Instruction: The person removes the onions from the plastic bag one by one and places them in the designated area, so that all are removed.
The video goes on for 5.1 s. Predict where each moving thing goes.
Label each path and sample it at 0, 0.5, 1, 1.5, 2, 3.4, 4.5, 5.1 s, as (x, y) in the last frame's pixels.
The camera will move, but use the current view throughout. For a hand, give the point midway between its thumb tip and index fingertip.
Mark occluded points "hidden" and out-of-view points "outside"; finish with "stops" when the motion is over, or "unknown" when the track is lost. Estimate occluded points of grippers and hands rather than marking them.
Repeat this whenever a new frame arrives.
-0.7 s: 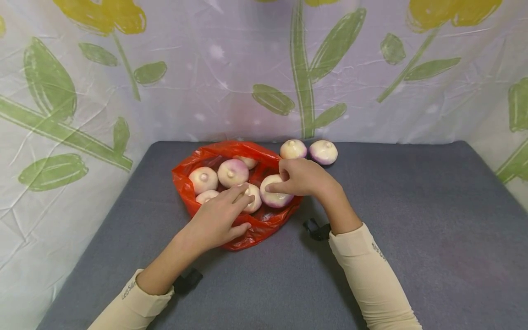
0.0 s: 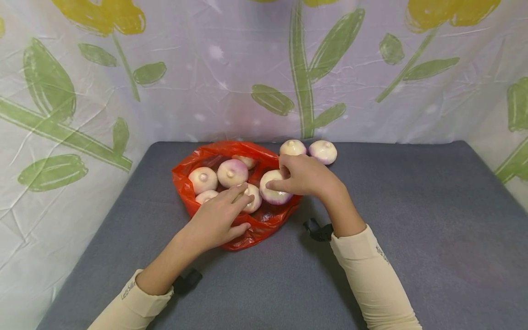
peeled white and purple onion: (276, 187) (279, 189) (286, 183) (298, 173) (314, 163) (351, 142) (352, 152) (354, 151)
right hand: (273, 182) (272, 183) (275, 176) (288, 165) (304, 154) (351, 132) (353, 144) (354, 150)

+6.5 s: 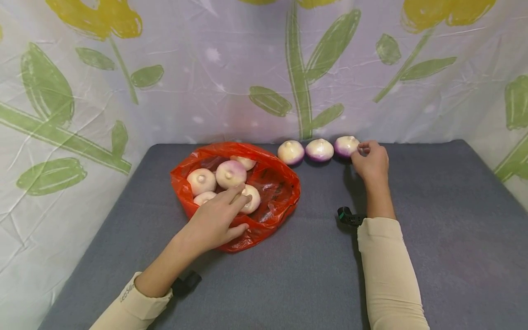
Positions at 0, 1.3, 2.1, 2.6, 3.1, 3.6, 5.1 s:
peeled pale onion: (244, 161) (244, 161) (244, 161) (244, 161) (242, 159) (247, 158) (257, 169)
right hand: (353, 149) (279, 156) (243, 168) (245, 170) (237, 165) (241, 163) (246, 168)

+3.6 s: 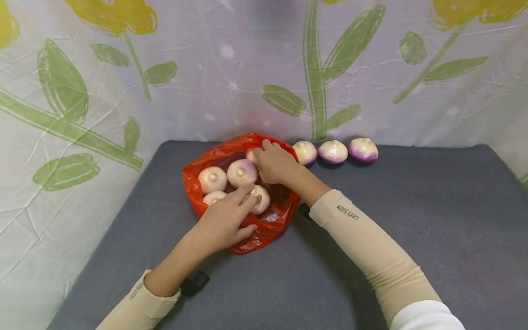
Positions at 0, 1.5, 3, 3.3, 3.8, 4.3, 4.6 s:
peeled pale onion: (259, 159) (268, 169) (270, 175) (271, 175) (271, 177) (272, 182) (274, 187)
right hand: (252, 163) (257, 168) (259, 175) (261, 175) (261, 177) (262, 182) (264, 185)

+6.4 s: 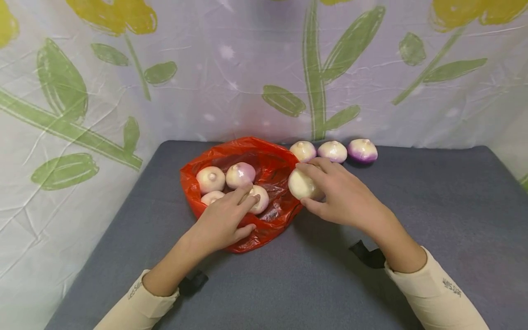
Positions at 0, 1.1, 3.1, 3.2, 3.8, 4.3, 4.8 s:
peeled pale onion: (304, 183) (370, 146) (392, 159) (392, 160) (397, 160) (394, 155) (392, 150)
right hand: (296, 185) (361, 143) (388, 158) (381, 165) (392, 180) (386, 175) (386, 169)

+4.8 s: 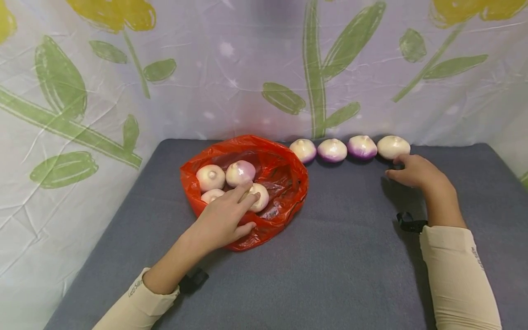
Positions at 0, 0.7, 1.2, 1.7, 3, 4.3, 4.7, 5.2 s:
right hand: (386, 167) (383, 168) (381, 172) (380, 174) (348, 162) (274, 179) (255, 192) (255, 196)

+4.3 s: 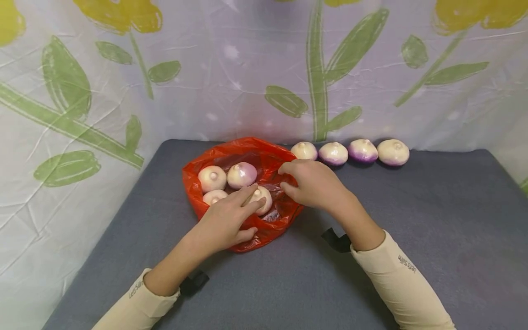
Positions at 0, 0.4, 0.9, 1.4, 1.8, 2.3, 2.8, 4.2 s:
peeled white and purple onion: (258, 200) (258, 200) (255, 200) (251, 203) (248, 204) (249, 205) (248, 208) (249, 209)
peeled pinkish white onion: (215, 199) (215, 199) (215, 199) (215, 199) (215, 199) (219, 207) (219, 212) (219, 214)
left hand: (255, 215) (255, 215) (254, 215) (251, 218) (243, 242) (231, 219) (225, 221) (216, 216)
right hand: (276, 181) (256, 194) (257, 197) (248, 203) (246, 205) (245, 208) stops

